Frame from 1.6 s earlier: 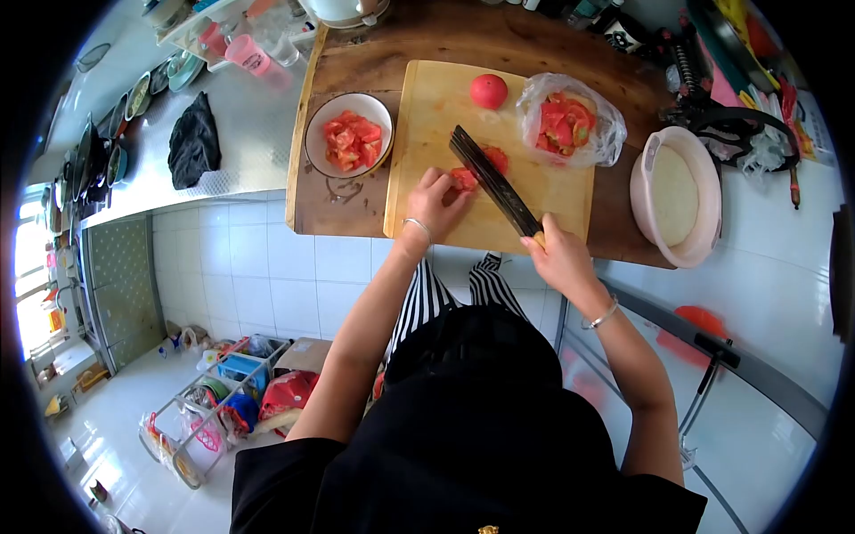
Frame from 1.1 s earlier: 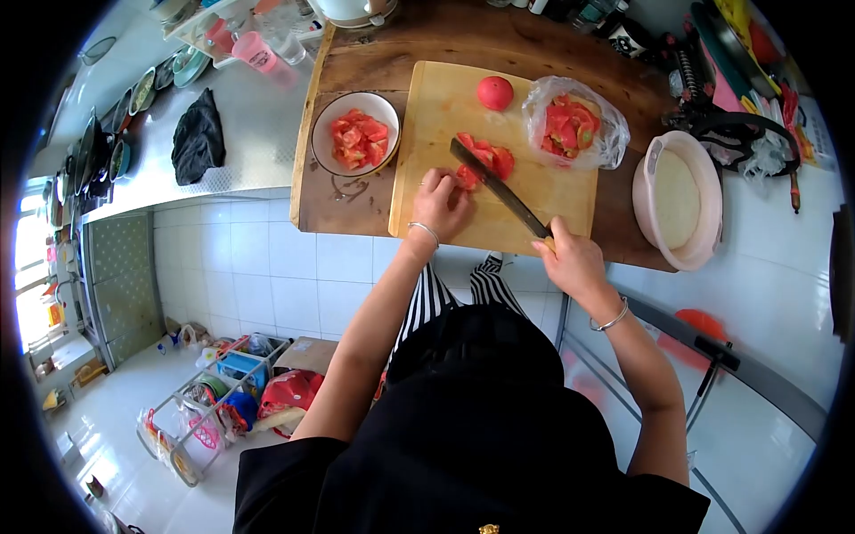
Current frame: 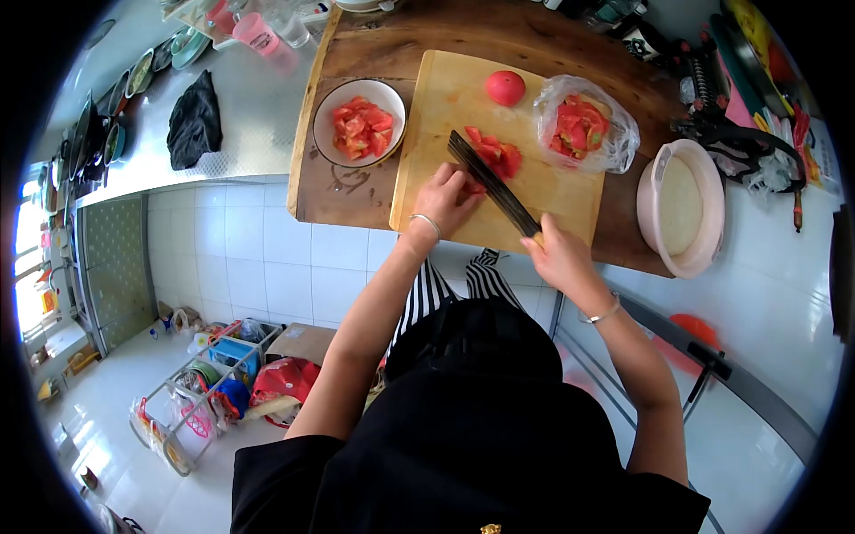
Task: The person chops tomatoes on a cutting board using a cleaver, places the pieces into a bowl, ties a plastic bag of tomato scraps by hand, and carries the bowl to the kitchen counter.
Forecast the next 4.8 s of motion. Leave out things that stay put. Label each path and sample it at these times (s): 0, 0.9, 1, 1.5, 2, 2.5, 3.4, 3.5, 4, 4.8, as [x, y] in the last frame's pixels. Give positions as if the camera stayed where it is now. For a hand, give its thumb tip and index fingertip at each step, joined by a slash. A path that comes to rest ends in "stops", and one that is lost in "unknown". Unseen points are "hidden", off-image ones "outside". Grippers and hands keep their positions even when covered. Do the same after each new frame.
cleaver with wooden handle: [497, 187] [575, 166] [576, 167] [488, 180] [504, 175] [495, 172] [485, 163] [491, 161] [480, 155] [477, 173]
tomato half: [510, 159] [515, 161] [518, 158] [428, 153] [467, 176] [460, 171] [457, 176] stops
left hand: [479, 197]/[469, 186] [508, 167]/[524, 149] [508, 170]/[520, 154] [432, 166]/[417, 159] [467, 179]/[446, 175] [454, 173]/[440, 164] [462, 189]/[449, 176] [454, 186]/[444, 174] [455, 195]/[449, 187] [448, 192]/[445, 186]
right hand: [523, 241]/[542, 234] [573, 229]/[589, 228] [575, 230]/[590, 230] [504, 234]/[520, 238] [525, 232]/[546, 227] [523, 230]/[543, 225] [506, 219]/[526, 217] [513, 219]/[533, 215] [506, 212]/[524, 204] [512, 230]/[533, 224]

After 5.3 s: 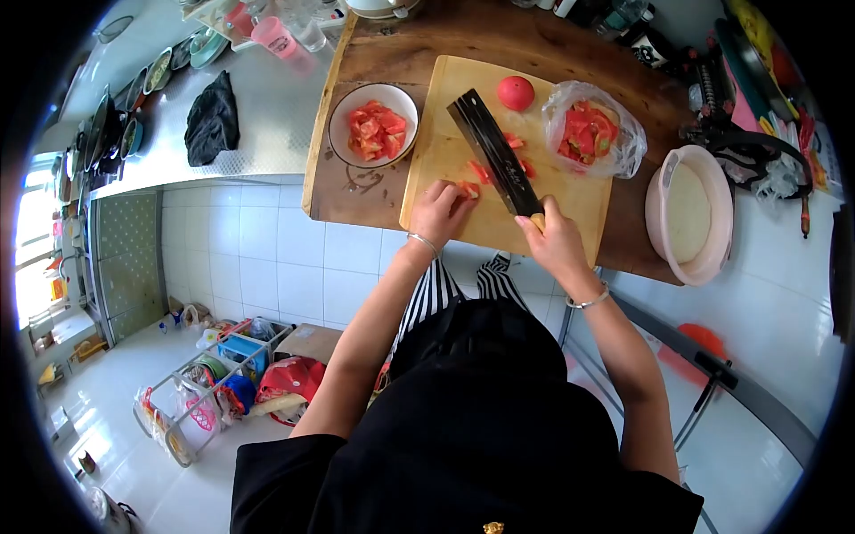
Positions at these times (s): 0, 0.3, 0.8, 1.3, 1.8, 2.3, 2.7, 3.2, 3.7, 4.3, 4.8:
cleaver with wooden handle: [497, 156] [491, 181] [472, 176] [539, 147] [504, 197] [538, 228] [503, 210] [507, 209] [489, 209] [395, 169] [416, 162]
chopped tomato pieces: [513, 158] [513, 158] [513, 158] [513, 158] [512, 161] [511, 163] [508, 180] [515, 182] [495, 174] [397, 124] [379, 127]
left hand: [470, 202]/[460, 197] [476, 204]/[470, 196] [476, 205]/[470, 198] [487, 162]/[482, 141] [443, 101]/[505, 118] [513, 153]/[513, 125] [517, 192]/[519, 164] [519, 175]/[515, 139] [505, 179]/[499, 150] [416, 141]/[411, 114] [355, 112]/[356, 105]
right hand: [519, 220]/[540, 216] [516, 240]/[537, 233] [502, 228]/[520, 222] [537, 195]/[544, 214] [499, 246]/[501, 276] [515, 265]/[515, 284] [476, 245]/[476, 264] [477, 243]/[476, 258] [454, 248]/[459, 256] [387, 217]/[402, 226] [413, 227]/[430, 236]

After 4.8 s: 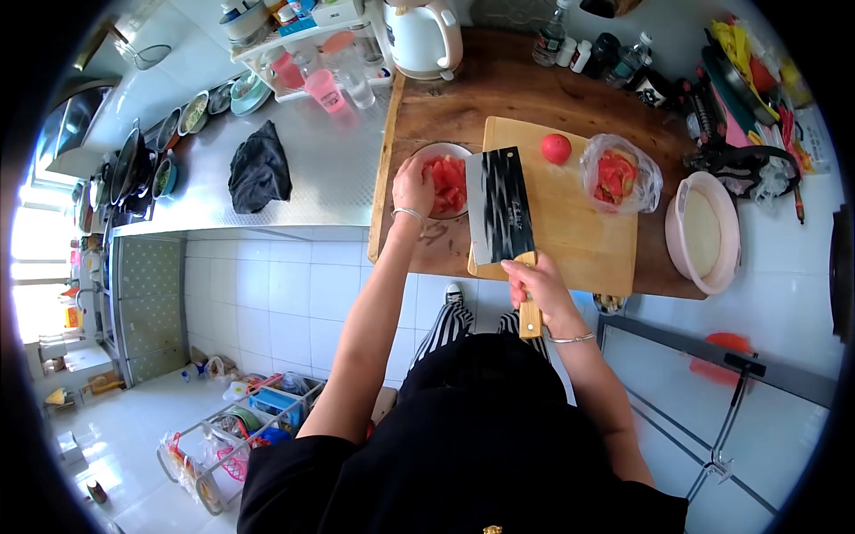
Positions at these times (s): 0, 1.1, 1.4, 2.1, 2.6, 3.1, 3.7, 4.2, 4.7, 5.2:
cleaver with wooden handle: [502, 211] [605, 213] [608, 218] [573, 232] [558, 208] [555, 187] [576, 218] [560, 190] [562, 183] [549, 227]
whole tomato: [556, 148] [561, 149] [555, 175] [550, 201] [555, 202] [555, 208] [555, 214] [546, 213] [543, 215] [534, 215]
left hand: [429, 167]/[428, 160] [561, 165]/[563, 135] [555, 173]/[550, 166] [553, 220]/[545, 202] [547, 223]/[544, 208] [559, 221]/[548, 199] [555, 227]/[543, 199] [550, 226]/[535, 204] [542, 228]/[530, 206] [536, 230]/[515, 214]
right hand: [503, 266]/[517, 273] [601, 262]/[607, 261] [605, 268]/[610, 267] [608, 282]/[605, 255] [595, 254]/[591, 230] [582, 230]/[585, 216] [605, 262]/[606, 243] [579, 242]/[584, 229] [576, 231]/[584, 224] [583, 274]/[586, 257]

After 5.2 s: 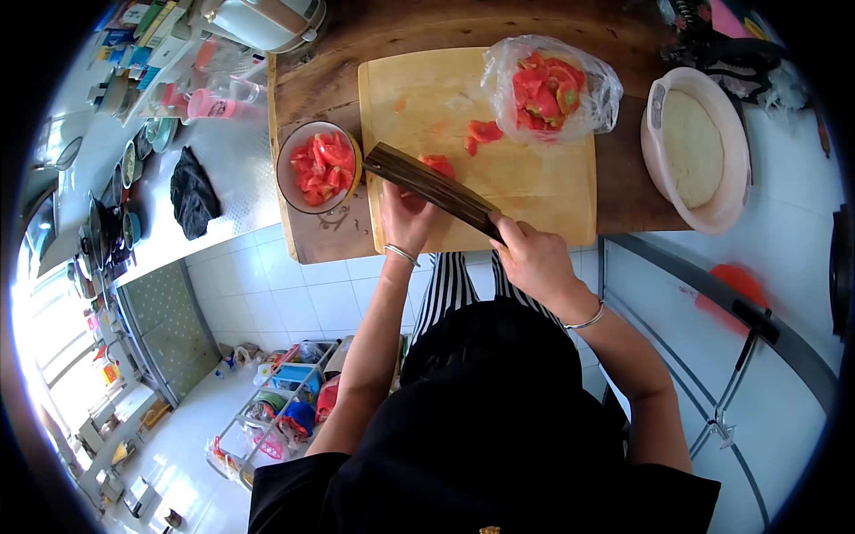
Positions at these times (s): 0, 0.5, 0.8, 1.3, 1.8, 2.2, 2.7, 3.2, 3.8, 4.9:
cleaver with wooden handle: [438, 192] [412, 150] [433, 146] [475, 146] [482, 159] [487, 159] [449, 209] [421, 182] [444, 137] [438, 197]
left hand: [437, 190]/[410, 176] [443, 190]/[411, 169] [439, 193]/[409, 168] [435, 190]/[412, 164] [443, 184]/[426, 147] [433, 184]/[408, 161] [435, 187]/[417, 175] [440, 188]/[418, 175] [434, 185]/[412, 172] [446, 201]/[423, 186]
right hand: [498, 243]/[498, 221] [464, 206]/[470, 185] [476, 207]/[484, 185] [504, 217]/[514, 203] [508, 229]/[520, 216] [513, 229]/[525, 214] [516, 254]/[509, 229] [488, 220]/[486, 204] [490, 195]/[502, 176] [504, 239]/[503, 217]

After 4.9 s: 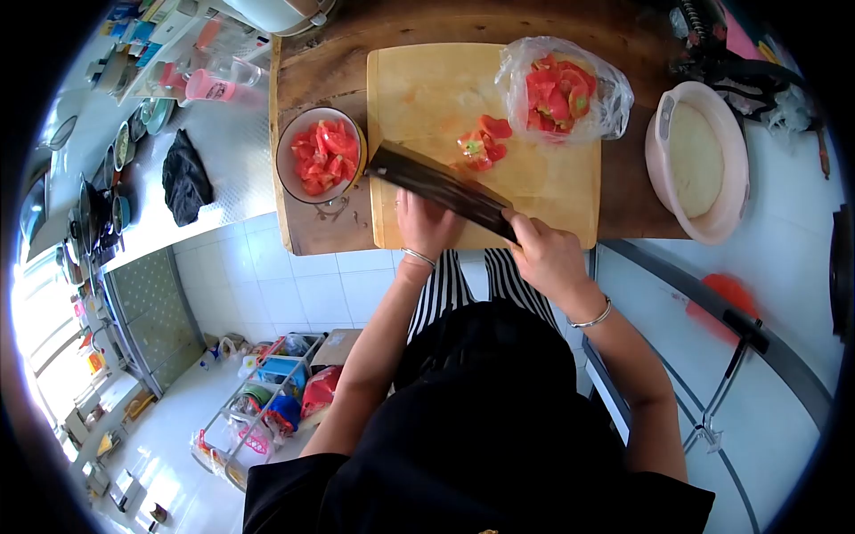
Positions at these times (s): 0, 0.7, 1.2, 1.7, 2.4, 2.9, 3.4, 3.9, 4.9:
cleaver with wooden handle: [446, 192] [422, 177] [459, 142] [462, 170] [437, 174] [483, 128] [510, 145] [483, 172] [536, 220]
whole tomato: hidden hidden [440, 183] [426, 179] [430, 184] [416, 168] [431, 143] [415, 137] [415, 137]
tomato peel scraps: [485, 142] [485, 142] [485, 142] [485, 142] [485, 142] [485, 142] hidden hidden [478, 187]
left hand: [452, 197]/[429, 181] [452, 197]/[427, 178] [448, 198]/[435, 179] [436, 200]/[426, 177] [442, 194]/[427, 176] [432, 187]/[401, 158] [441, 159]/[431, 121] [407, 116]/[481, 128] [463, 200]/[454, 175]
right hand: [511, 239]/[511, 216] [489, 222]/[487, 201] [498, 201]/[506, 182] [509, 230]/[519, 210] [491, 233]/[503, 214] [504, 202]/[518, 184] [512, 199]/[516, 211] [494, 224]/[494, 259] [527, 262]/[531, 277]

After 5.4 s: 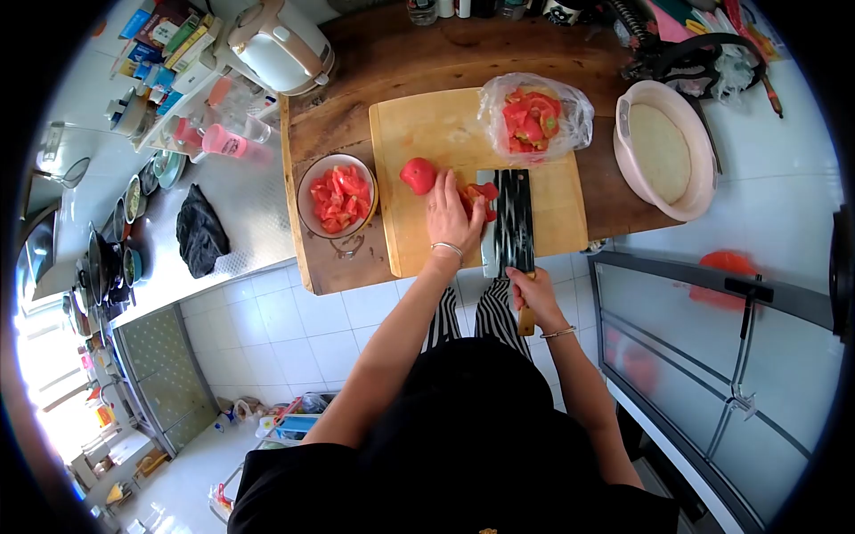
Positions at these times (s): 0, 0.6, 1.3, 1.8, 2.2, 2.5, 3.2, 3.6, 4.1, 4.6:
cleaver with wooden handle: [508, 228] [475, 228] [585, 146] [561, 148] [494, 177] [495, 180] [453, 180] [467, 174] [479, 194] [479, 184]
whole tomato: [418, 175] [418, 175] [418, 175] [418, 175] [419, 174] [443, 183] [443, 186] [446, 193] stops
tomato peel scraps: [478, 200] [464, 188] [549, 106] hidden hidden hidden hidden hidden hidden hidden
left hand: [481, 199]/[450, 173] [472, 195]/[449, 170] [543, 104]/[537, 100] [500, 125]/[508, 111] [429, 177]/[403, 153] [456, 195]/[431, 178] [447, 196]/[433, 183] [457, 194]/[429, 177] [452, 212]/[434, 203] [439, 210]/[430, 201]
right hand: [509, 270]/[514, 284] [466, 272]/[472, 286] [575, 197]/[581, 199] [558, 206]/[562, 205] [515, 229]/[529, 228] [536, 226]/[551, 223] [502, 215]/[514, 205] [509, 208]/[521, 201] [526, 233]/[539, 226] [522, 223]/[536, 218]

